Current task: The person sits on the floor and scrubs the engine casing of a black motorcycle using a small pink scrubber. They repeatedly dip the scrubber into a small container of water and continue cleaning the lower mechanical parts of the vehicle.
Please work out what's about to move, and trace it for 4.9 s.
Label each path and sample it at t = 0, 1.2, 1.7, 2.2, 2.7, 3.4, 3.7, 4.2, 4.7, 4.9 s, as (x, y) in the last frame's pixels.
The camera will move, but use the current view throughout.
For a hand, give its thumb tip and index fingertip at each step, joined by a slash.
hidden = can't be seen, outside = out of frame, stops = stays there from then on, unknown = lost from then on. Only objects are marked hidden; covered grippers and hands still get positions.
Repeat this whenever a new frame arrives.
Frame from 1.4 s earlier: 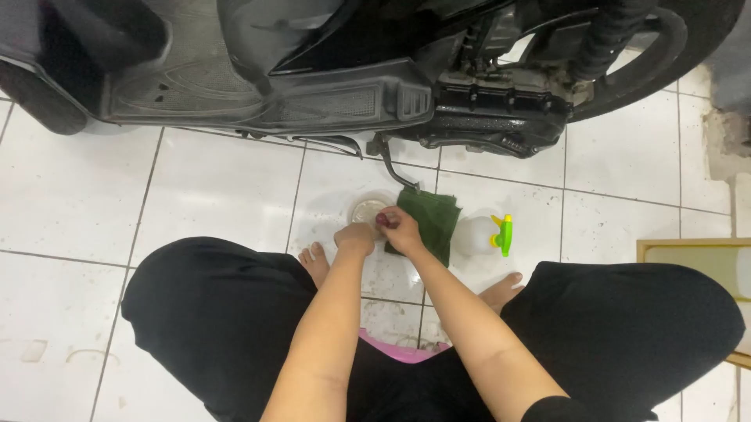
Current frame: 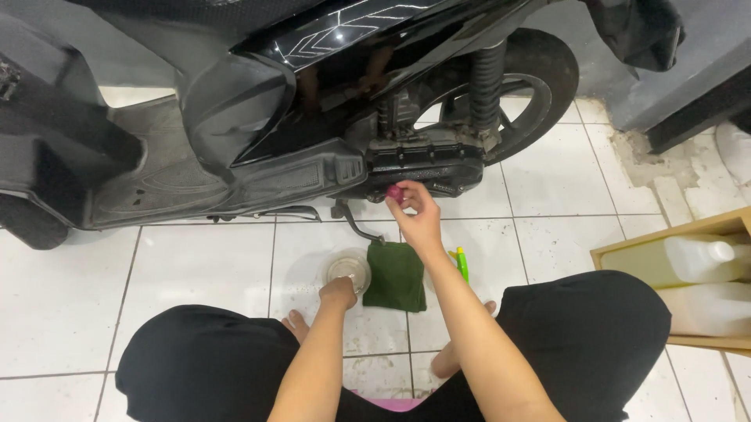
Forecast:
small pink scrubber: (397, 193) (395, 166) (385, 160) (383, 164) (388, 164) stops
left hand: (347, 300)/(348, 296) (354, 298)/(351, 296) (355, 298)/(354, 297) (366, 290)/(364, 293) (362, 294)/(365, 298) (364, 294)/(365, 296) (367, 291)/(367, 294) (387, 270)/(387, 271) (394, 220)/(380, 185) (394, 223)/(379, 186)
right hand: (390, 201)/(400, 188) (391, 175)/(396, 159) (380, 165)/(384, 153) (381, 168)/(382, 159) (385, 170)/(386, 161) (388, 168)/(390, 164) (388, 168)/(389, 165) (389, 169)/(391, 164) (389, 163)/(390, 156) (391, 171)/(391, 163)

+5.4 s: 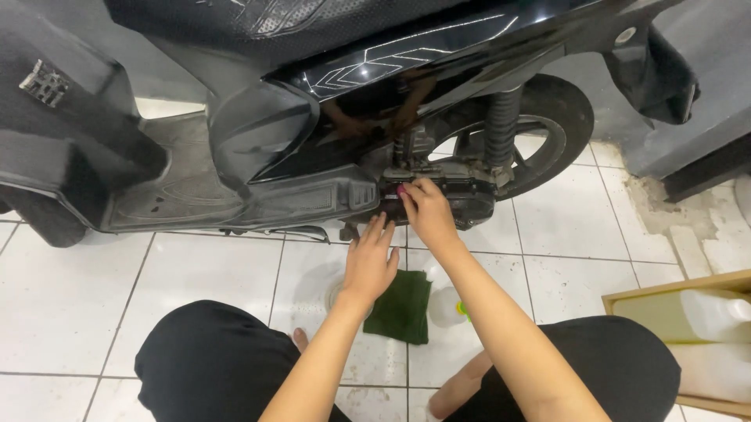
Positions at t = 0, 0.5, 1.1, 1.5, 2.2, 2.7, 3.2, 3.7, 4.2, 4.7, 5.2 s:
left hand: (396, 250)/(392, 222) (388, 328)/(387, 320) (403, 293)/(407, 287) (400, 315)/(400, 315) (393, 323)/(393, 323) (381, 332)/(378, 333) (389, 338)/(384, 337) (390, 339)/(384, 335) (385, 327)/(385, 325) (396, 334)/(390, 333) (387, 329)/(387, 329)

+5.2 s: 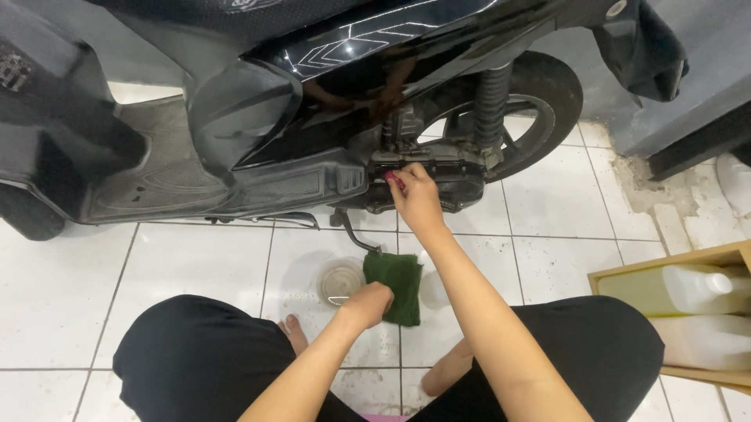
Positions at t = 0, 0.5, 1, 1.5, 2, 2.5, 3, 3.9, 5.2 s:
small pink scrubber: (391, 177) (416, 179) (412, 179) (418, 174) (413, 172) (418, 171) (419, 171) stops
right hand: (390, 181)/(391, 174) (415, 180)/(418, 176) (411, 182)/(413, 176) (416, 176)/(418, 170) (412, 175)/(415, 170) (417, 174)/(419, 169) (418, 173)/(420, 168) (423, 174)/(426, 168) (422, 177)/(426, 171)

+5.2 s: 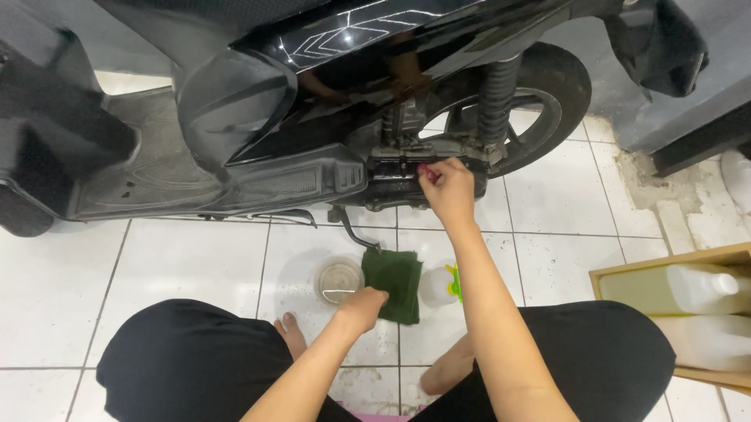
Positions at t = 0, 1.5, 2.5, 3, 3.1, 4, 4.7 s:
small pink scrubber: (425, 170) (421, 167) (424, 177) (392, 182) (384, 183) (383, 181) (424, 172)
left hand: (367, 320)/(380, 302) (385, 319)/(387, 310) (383, 319)/(386, 298) (380, 320)/(387, 299) stops
right hand: (423, 173)/(427, 167) (418, 170)/(420, 163) (423, 179)/(428, 176) (388, 187)/(392, 184) (382, 188)/(386, 184) (383, 187)/(386, 181) (421, 178)/(426, 173)

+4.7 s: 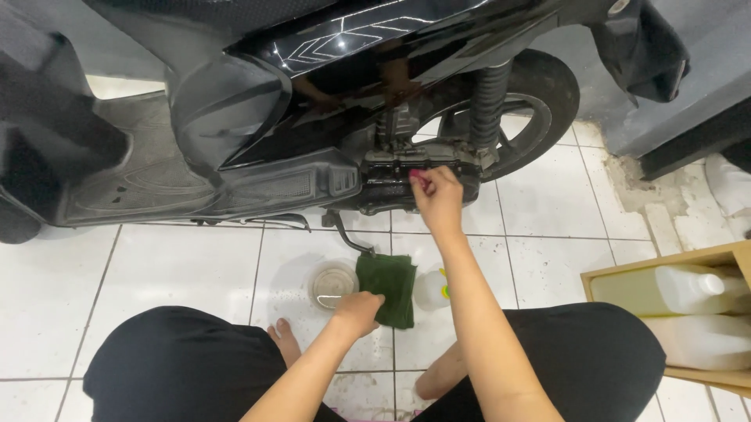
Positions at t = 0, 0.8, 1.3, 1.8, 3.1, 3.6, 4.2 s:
small pink scrubber: (417, 175) (406, 173) (416, 171) (417, 169) (451, 172) (439, 172) (435, 177)
left hand: (372, 327)/(378, 304) (361, 327)/(375, 311) (359, 328)/(369, 321) (361, 344)/(366, 331) (370, 326)/(369, 318) stops
right hand: (414, 181)/(419, 176) (405, 177)/(409, 173) (414, 173)/(417, 169) (417, 172)/(419, 167) (449, 173)/(452, 172) (437, 172)/(440, 169) (432, 182)/(436, 177)

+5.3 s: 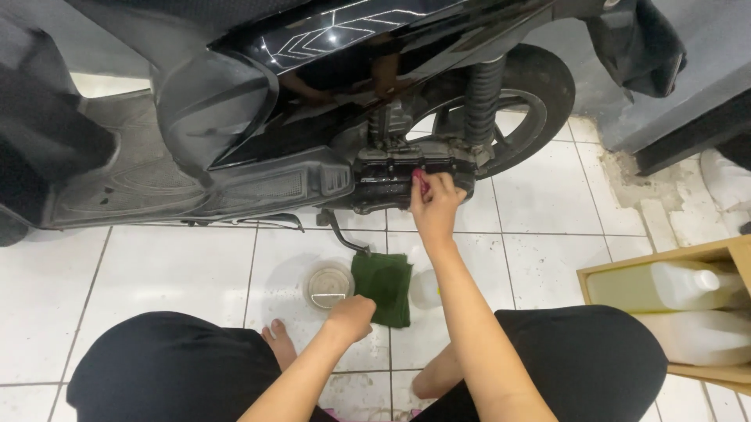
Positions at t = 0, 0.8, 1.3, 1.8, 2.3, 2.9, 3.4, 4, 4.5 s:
small pink scrubber: (419, 177) (372, 180) (372, 172) (369, 176) (367, 174) (369, 174) (368, 176) (376, 179) (367, 179)
right hand: (416, 180)/(420, 181) (370, 186)/(374, 182) (370, 174)/(373, 173) (369, 177)/(375, 186) (368, 180)/(370, 177) (369, 181)/(372, 176) (368, 181)/(371, 177) (376, 183)/(380, 181) (368, 184)/(370, 180)

